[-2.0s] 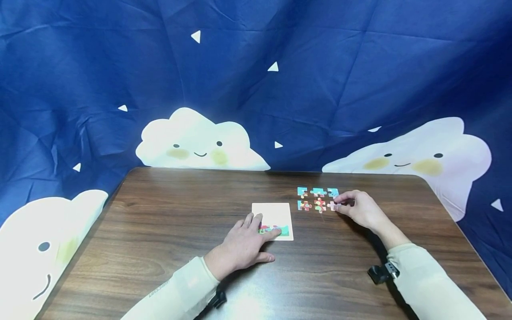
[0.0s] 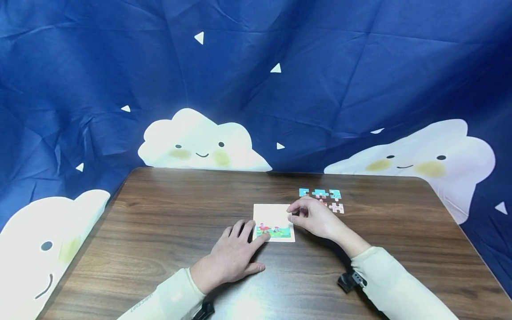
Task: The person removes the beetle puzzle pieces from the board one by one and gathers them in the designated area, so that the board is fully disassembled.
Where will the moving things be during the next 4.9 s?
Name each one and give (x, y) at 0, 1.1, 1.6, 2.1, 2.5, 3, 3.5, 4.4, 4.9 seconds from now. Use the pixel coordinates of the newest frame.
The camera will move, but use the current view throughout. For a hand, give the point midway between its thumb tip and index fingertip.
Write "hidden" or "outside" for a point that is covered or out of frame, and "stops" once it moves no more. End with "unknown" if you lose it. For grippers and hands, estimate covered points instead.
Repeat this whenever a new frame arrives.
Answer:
red and green corner puzzle piece: (263, 229) (263, 229) (263, 229) (262, 229) (263, 229) (263, 230) (263, 229) (272, 222) (283, 220)
right hand: (294, 215) (273, 222) (270, 223) (271, 223) (270, 223) (271, 223) (268, 224) (278, 214) (289, 212)

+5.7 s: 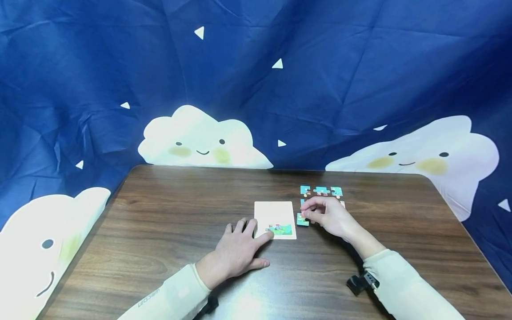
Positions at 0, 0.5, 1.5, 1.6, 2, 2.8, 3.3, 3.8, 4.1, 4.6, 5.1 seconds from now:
left hand: (277, 249) (277, 249) (276, 249) (276, 249) (276, 249) (277, 249) (281, 246) (290, 249) stops
right hand: (308, 212) (312, 212) (313, 223) (314, 222) (314, 222) (315, 221) (312, 219) (303, 217) (294, 217) (285, 218) (284, 218)

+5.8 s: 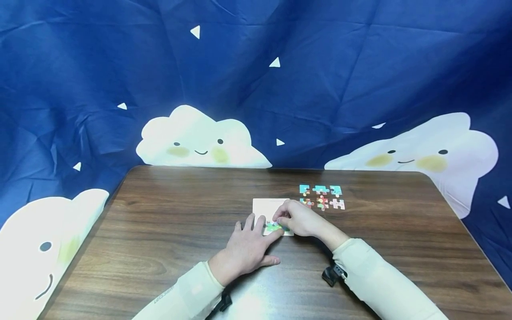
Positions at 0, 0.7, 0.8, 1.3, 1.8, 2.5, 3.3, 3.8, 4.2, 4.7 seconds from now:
green edge puzzle piece: (273, 226) (273, 225) (273, 224) (280, 219) (291, 217) (305, 216) (320, 219) stops
right hand: (282, 221) (284, 221) (284, 220) (291, 213) (302, 212) (315, 211) (329, 215) (334, 216) (332, 215) (330, 220)

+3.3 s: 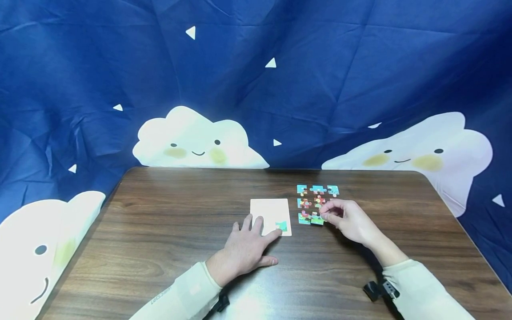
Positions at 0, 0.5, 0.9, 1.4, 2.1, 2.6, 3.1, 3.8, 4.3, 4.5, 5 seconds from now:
right hand: (326, 215) (331, 215) (329, 215) (327, 220) (329, 220) (325, 216) (301, 220) (289, 222) stops

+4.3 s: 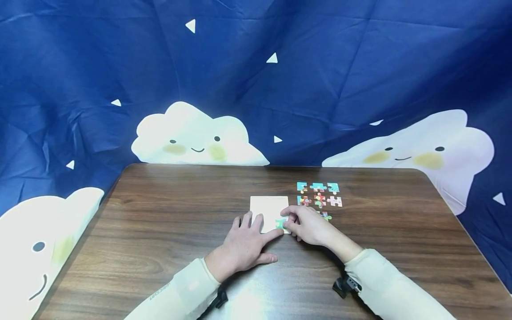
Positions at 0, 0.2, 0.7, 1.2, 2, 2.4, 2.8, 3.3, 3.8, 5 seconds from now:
teal green corner puzzle piece: (281, 223) (281, 223) (281, 223) (281, 222) (281, 223) (282, 222) (285, 221) (289, 222) (293, 221) (303, 220)
right hand: (288, 220) (288, 219) (288, 219) (287, 219) (290, 217) (291, 216) (293, 215) (296, 214) (300, 215) (311, 214)

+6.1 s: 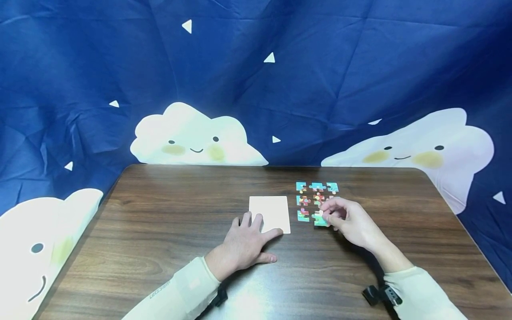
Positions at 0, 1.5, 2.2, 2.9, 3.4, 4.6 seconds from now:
teal green corner puzzle piece: (320, 220) (338, 218) stops
right hand: (328, 214) (345, 211) stops

